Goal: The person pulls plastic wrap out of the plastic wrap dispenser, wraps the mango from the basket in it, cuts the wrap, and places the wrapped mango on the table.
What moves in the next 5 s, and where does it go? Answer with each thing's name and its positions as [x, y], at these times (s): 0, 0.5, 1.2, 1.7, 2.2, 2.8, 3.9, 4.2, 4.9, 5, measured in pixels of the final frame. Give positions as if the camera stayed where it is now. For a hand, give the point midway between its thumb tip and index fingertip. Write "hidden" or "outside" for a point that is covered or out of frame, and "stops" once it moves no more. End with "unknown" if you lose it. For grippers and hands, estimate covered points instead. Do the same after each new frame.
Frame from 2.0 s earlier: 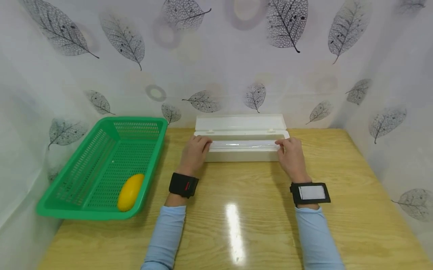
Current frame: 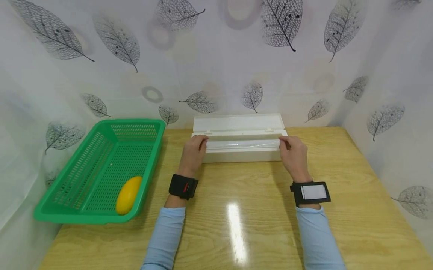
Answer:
right hand: [281, 139] [283, 138] [285, 137] [287, 135] [288, 134] [290, 133] [291, 132] stops

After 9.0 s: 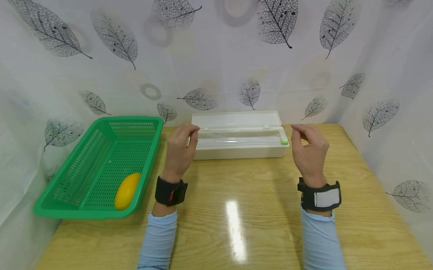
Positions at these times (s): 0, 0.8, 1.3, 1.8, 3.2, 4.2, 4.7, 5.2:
right hand: [295, 127] [296, 126] [297, 127] [298, 127] [301, 128] stops

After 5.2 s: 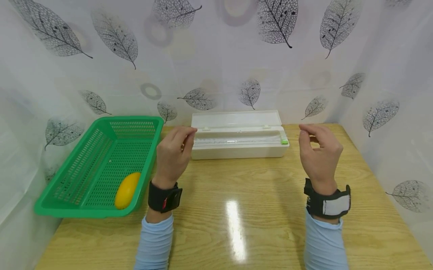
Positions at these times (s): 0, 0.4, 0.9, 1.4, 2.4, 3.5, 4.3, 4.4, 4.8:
clear plastic wrap: [244, 136] [244, 136] [244, 136] [244, 136] [245, 137] [246, 139] [247, 154] [247, 157] [244, 170]
left hand: [194, 132] [193, 133] [194, 133] [194, 134] [193, 135] [192, 139] [194, 164] [192, 169] [193, 191]
right hand: [303, 128] [303, 128] [305, 128] [306, 128] [308, 128] [311, 135] [311, 167] [309, 172] [299, 194]

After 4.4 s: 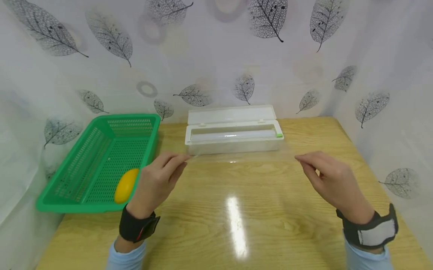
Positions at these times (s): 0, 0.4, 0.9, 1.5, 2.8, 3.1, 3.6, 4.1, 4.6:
clear plastic wrap: [240, 150] [238, 162] [236, 172] stops
left hand: [187, 162] [189, 183] [193, 200] [195, 206] [199, 204] [199, 204] [199, 205] [199, 203] [201, 179]
right hand: [299, 162] [291, 183] [282, 202] [279, 205] [278, 203] [278, 204] [279, 203] [279, 195] [271, 168]

